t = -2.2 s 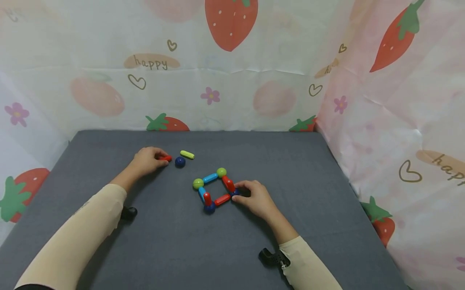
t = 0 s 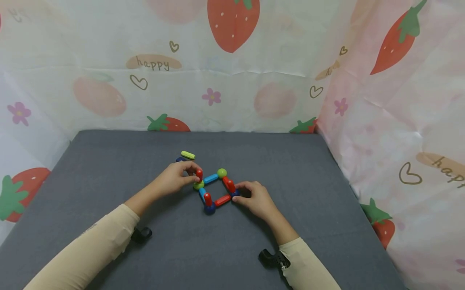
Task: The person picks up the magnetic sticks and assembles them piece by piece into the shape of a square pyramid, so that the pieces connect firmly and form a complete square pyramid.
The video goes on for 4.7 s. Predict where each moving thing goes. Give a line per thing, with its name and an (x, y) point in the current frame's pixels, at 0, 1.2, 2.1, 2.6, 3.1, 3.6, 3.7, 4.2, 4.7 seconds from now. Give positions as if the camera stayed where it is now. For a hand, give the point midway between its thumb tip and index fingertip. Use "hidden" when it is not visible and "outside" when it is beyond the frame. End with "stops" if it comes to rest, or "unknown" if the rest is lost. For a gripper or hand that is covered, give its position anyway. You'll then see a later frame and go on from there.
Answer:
red magnetic stick: (199, 175) (195, 184) (201, 190) (203, 190) stops
left hand: (201, 174) (197, 189) (201, 196) (204, 195) (205, 196) (206, 196) (206, 196) (201, 193) (194, 168)
right hand: (231, 190) (229, 183) (229, 176) (230, 195) stops

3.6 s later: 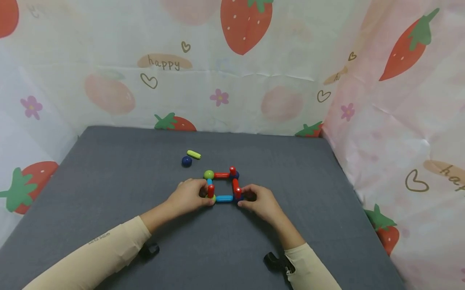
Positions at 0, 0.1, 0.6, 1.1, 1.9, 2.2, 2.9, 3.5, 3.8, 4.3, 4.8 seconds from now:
yellow-green magnetic stick: (194, 154) (194, 154) (194, 154) (194, 154) (194, 154) (194, 154) (195, 154) (196, 152) (199, 151) (206, 149) (211, 156)
left hand: (211, 195) (211, 195) (206, 193) (200, 168) (199, 154) (199, 153) (199, 155) (200, 153) (202, 152) (208, 150) (211, 157)

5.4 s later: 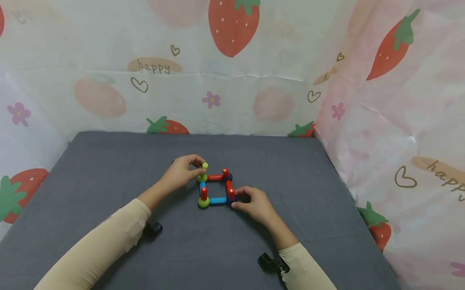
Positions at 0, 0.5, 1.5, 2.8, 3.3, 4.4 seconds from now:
left hand: (205, 167) (206, 169) (205, 171) (209, 186) stops
right hand: (230, 196) (230, 196) (229, 196) (229, 196) (228, 191) (226, 173)

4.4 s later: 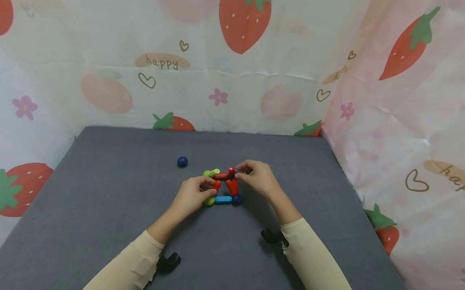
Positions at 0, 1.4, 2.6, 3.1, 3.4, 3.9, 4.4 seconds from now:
left hand: (216, 185) (215, 185) (215, 185) (215, 185) (212, 184) (196, 163) (188, 156)
right hand: (233, 171) (226, 175) (233, 193) stops

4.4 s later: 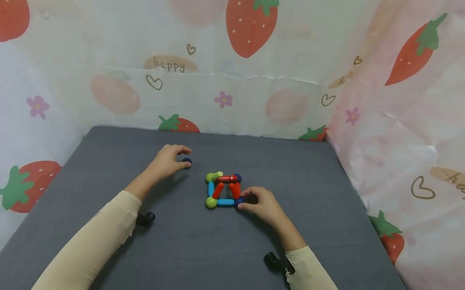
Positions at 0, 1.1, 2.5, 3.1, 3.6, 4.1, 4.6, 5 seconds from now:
dark blue magnetic ball: (187, 163) (187, 162) (215, 162) (221, 170) (224, 174) (225, 178) stops
left hand: (191, 157) (190, 160) (216, 161) (222, 169) (225, 173) (227, 176) stops

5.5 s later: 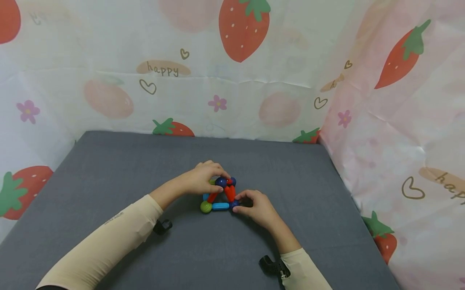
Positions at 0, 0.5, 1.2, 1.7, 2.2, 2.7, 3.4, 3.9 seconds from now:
left hand: (225, 182) (224, 182) (222, 182) (222, 182) (222, 182) (221, 181) (213, 182) (205, 198)
right hand: (231, 200) (231, 199) (224, 189) (228, 179) (223, 179) (222, 179) (228, 194) (228, 199)

